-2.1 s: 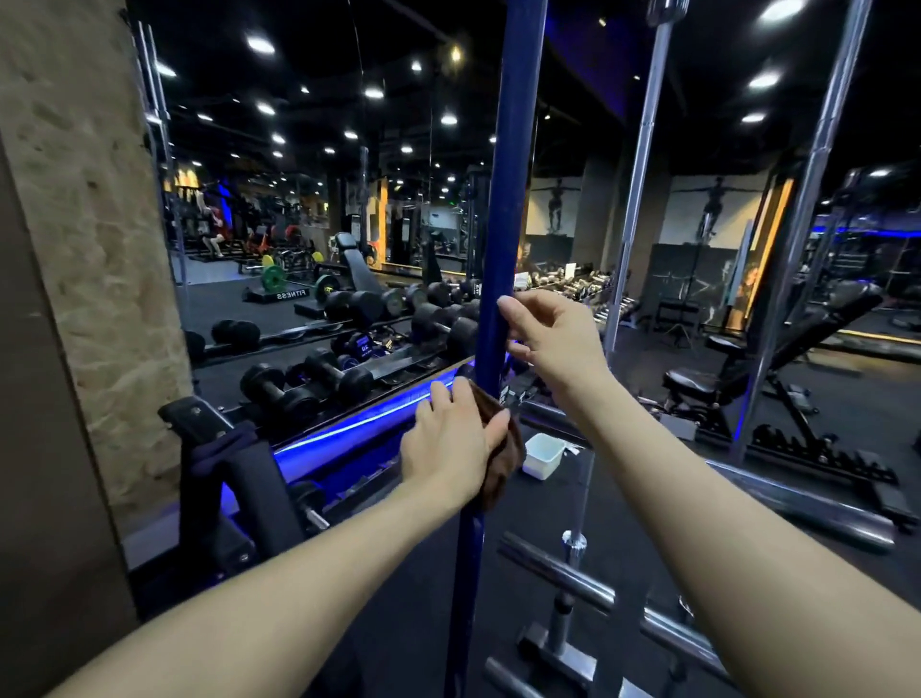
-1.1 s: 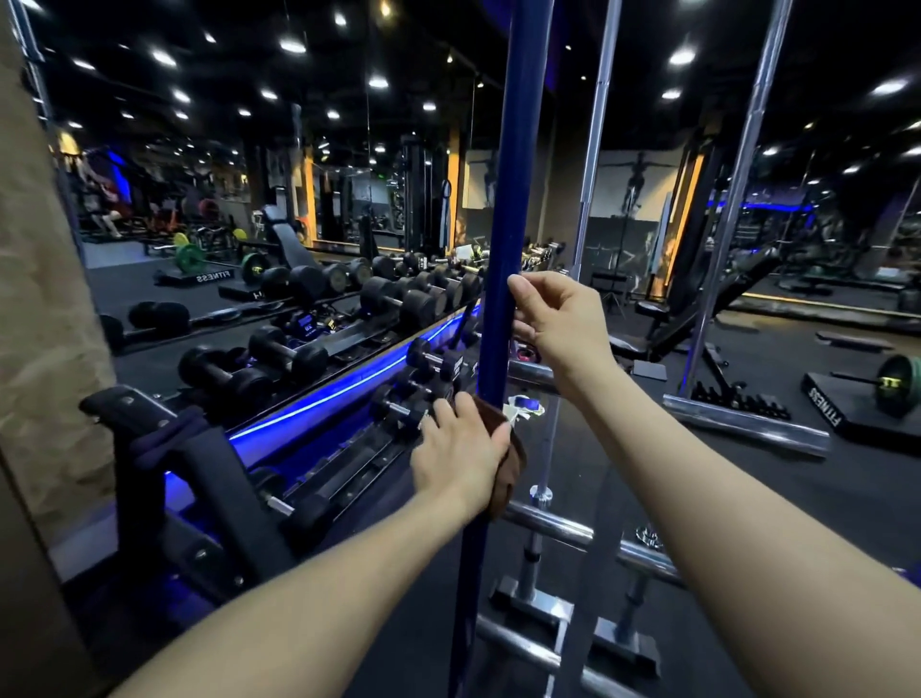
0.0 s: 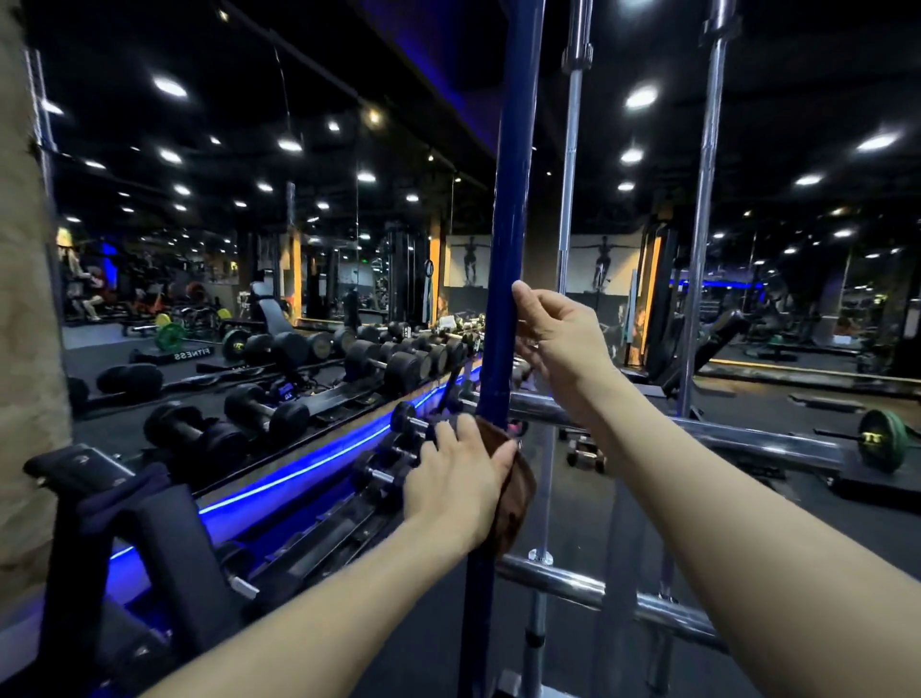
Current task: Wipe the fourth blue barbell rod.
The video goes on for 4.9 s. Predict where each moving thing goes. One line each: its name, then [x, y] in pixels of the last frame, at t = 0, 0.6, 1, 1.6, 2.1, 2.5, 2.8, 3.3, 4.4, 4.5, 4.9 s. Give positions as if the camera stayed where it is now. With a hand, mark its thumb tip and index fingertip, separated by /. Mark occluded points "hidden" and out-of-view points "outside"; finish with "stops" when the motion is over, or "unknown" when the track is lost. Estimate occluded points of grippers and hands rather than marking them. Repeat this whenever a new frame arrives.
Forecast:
brown cleaning cloth: [514, 489] [516, 498] [512, 460] [508, 450] [503, 491] [504, 544] [500, 451] [502, 492] [500, 509] [502, 550] [495, 563]
left hand: [509, 441]/[461, 426] [515, 454]/[471, 431] [508, 427]/[463, 397] [515, 426]/[479, 392] [508, 463]/[474, 435] [505, 513]/[464, 492] [503, 424]/[458, 395] [505, 470]/[462, 437] [505, 482]/[463, 454] [501, 524]/[464, 498] [496, 536]/[457, 505]
right hand: [513, 287]/[501, 310] [507, 314]/[504, 310] [504, 380]/[503, 380] [505, 389]/[503, 390] [503, 399]/[504, 396] [499, 412]/[501, 390] [493, 409]/[494, 395] [494, 430]/[505, 429] [486, 461]/[492, 453] [489, 470]/[491, 457] [482, 496]/[485, 487]

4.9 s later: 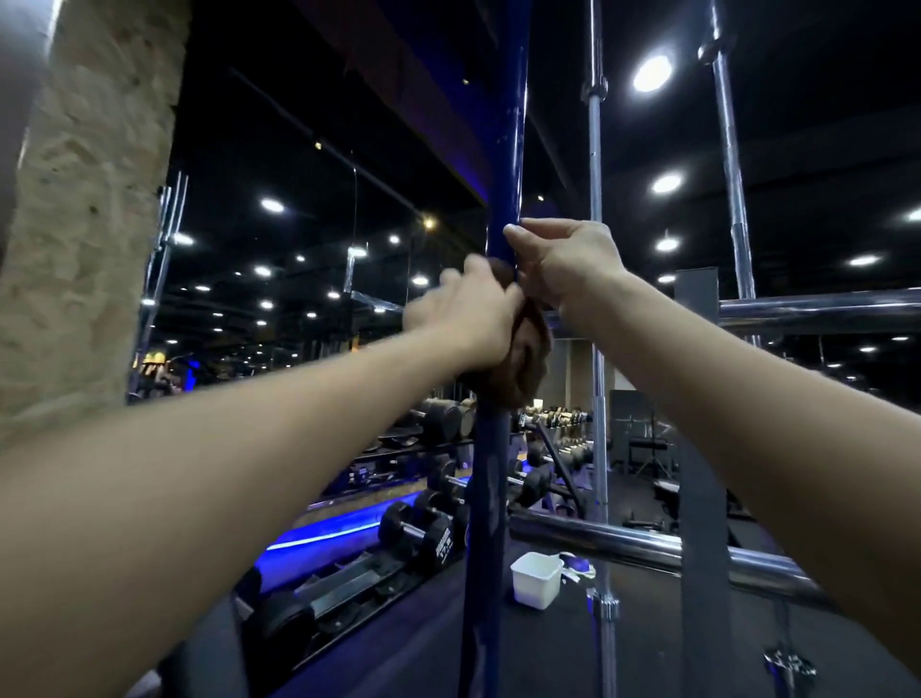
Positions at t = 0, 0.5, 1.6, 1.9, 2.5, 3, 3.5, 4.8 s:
brown cleaning cloth: [521, 350] [526, 358] [528, 404] [523, 493] [520, 533] [522, 528] [523, 518] [591, 463]
left hand: [517, 284]/[475, 278] [520, 291]/[477, 291] [521, 331]/[478, 337] [514, 416]/[474, 419] [515, 456]/[472, 454] [514, 440]/[475, 440] [513, 439]/[473, 440] [460, 470]/[467, 470]
right hand: [500, 233]/[504, 230] [504, 241]/[509, 241] [503, 296]/[500, 291] [507, 305]/[504, 298] [508, 298]/[496, 305] [509, 321]/[502, 324] [508, 326]/[499, 331] [644, 379]/[730, 368]

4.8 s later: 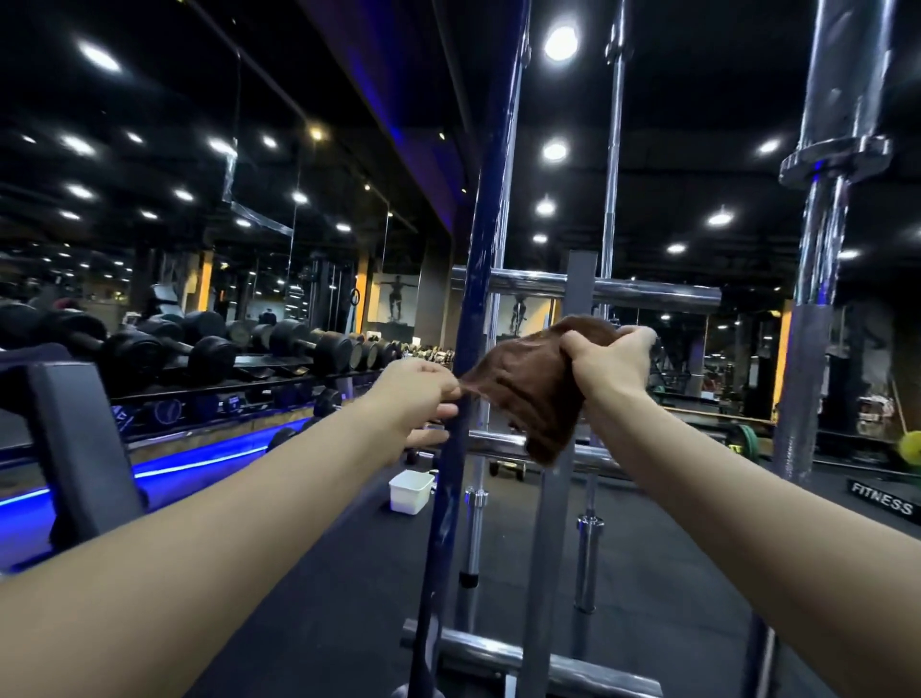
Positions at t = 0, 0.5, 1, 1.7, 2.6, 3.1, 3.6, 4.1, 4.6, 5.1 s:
brown cleaning cloth: [532, 381] [482, 300] [472, 284] [463, 272] [476, 367] [463, 419] [462, 436] [447, 398] [441, 438] [443, 441]
left hand: [455, 384]/[463, 383] [459, 426]/[458, 408] [461, 433]/[463, 408] [452, 430]/[450, 412] [446, 445]/[448, 429] [437, 497]/[434, 476] [440, 495]/[434, 480] [431, 517]/[429, 469] [430, 539]/[433, 509] [427, 542]/[430, 519]
right hand: [565, 334]/[609, 331] [460, 299]/[502, 264] [447, 280]/[502, 245] [438, 272]/[490, 238] [437, 281]/[470, 269] [432, 330]/[473, 305] [427, 340]/[480, 301] [423, 399]/[470, 347] [420, 438]/[463, 394] [422, 441]/[458, 397]

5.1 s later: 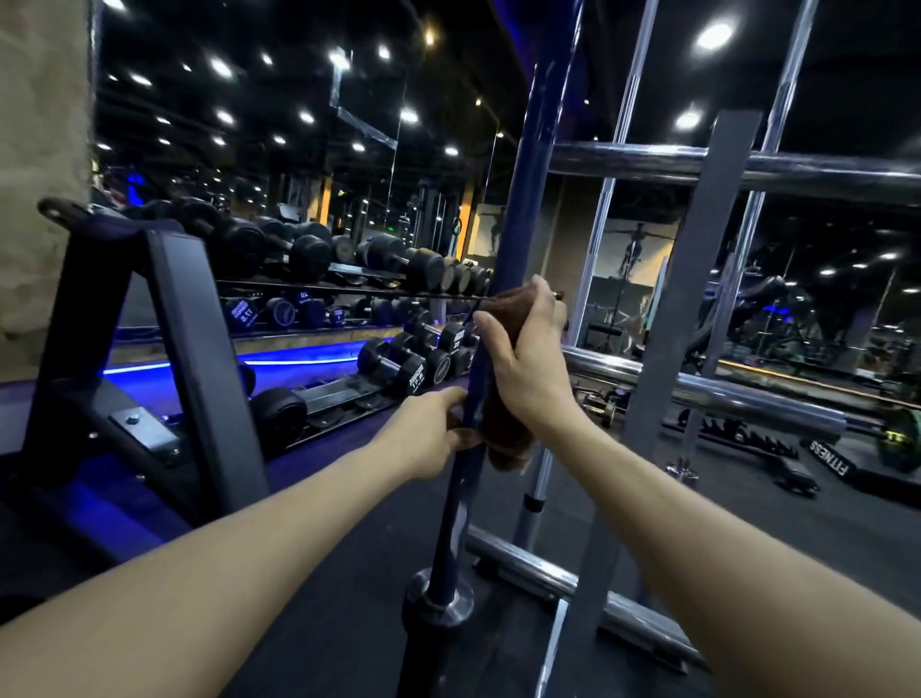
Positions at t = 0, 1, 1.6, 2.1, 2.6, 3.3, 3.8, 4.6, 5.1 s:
brown cleaning cloth: [507, 319] [505, 331] [497, 360] [513, 343] [513, 345] [486, 367] [485, 337] [488, 358] [476, 413]
left hand: [475, 434]/[483, 411] [475, 460]/[477, 418] [462, 477]/[469, 447] [472, 480]/[477, 448] [470, 474]/[480, 447] [469, 473]/[475, 440] [469, 490]/[471, 450] [469, 492]/[477, 435] [451, 493]/[465, 435]
right hand: [478, 312]/[532, 270] [477, 329]/[534, 286] [470, 356]/[526, 309] [484, 338]/[532, 299] [492, 334]/[515, 322] [461, 375]/[521, 315] [469, 353]/[517, 287] [464, 364]/[529, 302] [457, 414]/[512, 356]

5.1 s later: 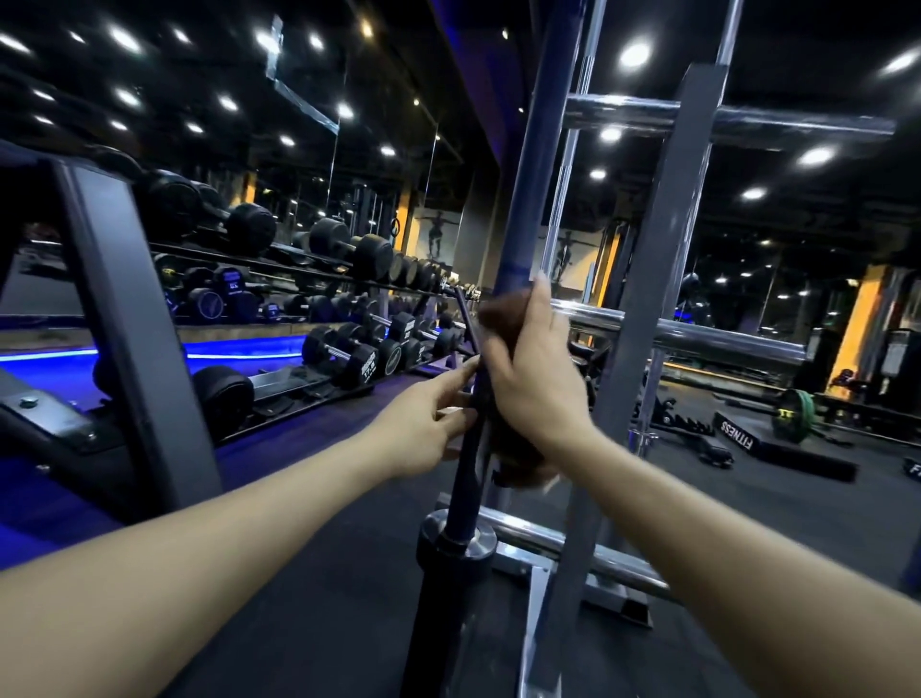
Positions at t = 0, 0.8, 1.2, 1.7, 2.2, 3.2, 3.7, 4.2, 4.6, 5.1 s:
brown cleaning cloth: [502, 319] [500, 350] [507, 299] [539, 523] [613, 449] [519, 246] [527, 242] [515, 275] [535, 217] [528, 236]
left hand: [474, 411]/[485, 349] [465, 420]/[479, 365] [454, 440]/[479, 393] [458, 460]/[477, 442] [605, 435]/[603, 427] [481, 310]/[511, 319] [487, 311]/[515, 321] [483, 323]/[514, 333] [479, 326]/[510, 328] [465, 352]/[497, 356]
right hand: [484, 318]/[539, 257] [474, 357]/[534, 294] [489, 295]/[549, 238] [514, 429]/[540, 391] [699, 378]/[707, 340] [497, 255]/[551, 216] [517, 242]/[543, 227] [490, 275]/[537, 258] [524, 206]/[551, 214] [514, 227]/[553, 220]

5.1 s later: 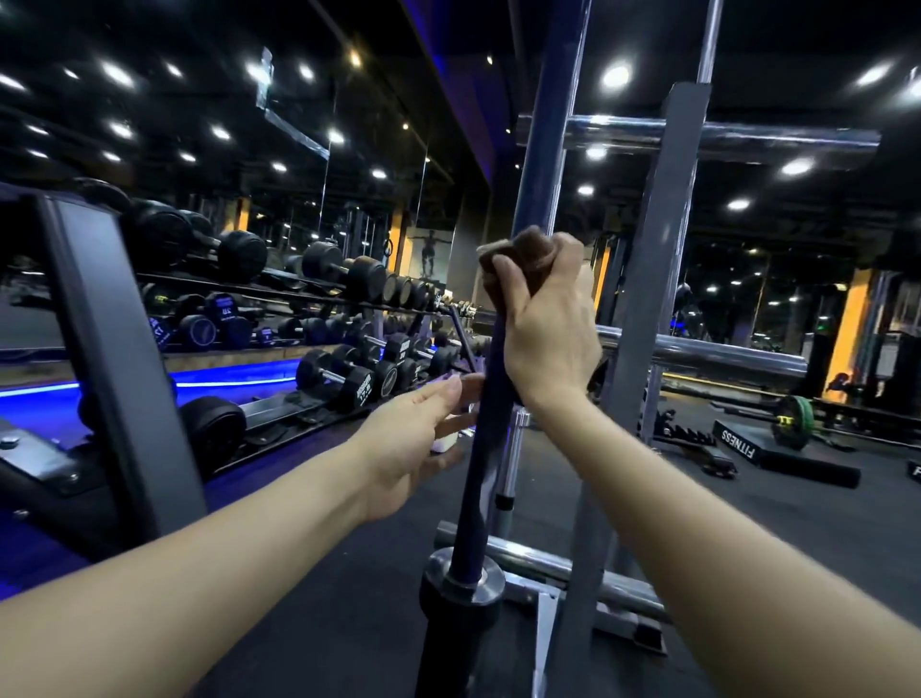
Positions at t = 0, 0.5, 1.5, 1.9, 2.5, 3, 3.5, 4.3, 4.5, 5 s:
brown cleaning cloth: [521, 259] [512, 300] [507, 347] [486, 469] [491, 441] [491, 469] [487, 475] [476, 525] [497, 473] [482, 542]
left hand: [460, 381]/[494, 383] [454, 428]/[488, 434] [444, 499]/[474, 493] [449, 532]/[471, 502] [475, 604]/[446, 523] [479, 608]/[454, 567] [473, 606]/[455, 577] [469, 605]/[453, 579] [483, 614]/[454, 576] [481, 612]/[444, 564]
right hand: [507, 251]/[546, 241] [504, 287]/[533, 295] [497, 338]/[516, 353] [469, 459]/[495, 448] [471, 430]/[500, 426] [474, 453]/[498, 453] [466, 468]/[500, 457] [448, 538]/[477, 518] [471, 454]/[498, 467] [469, 551]/[509, 534]

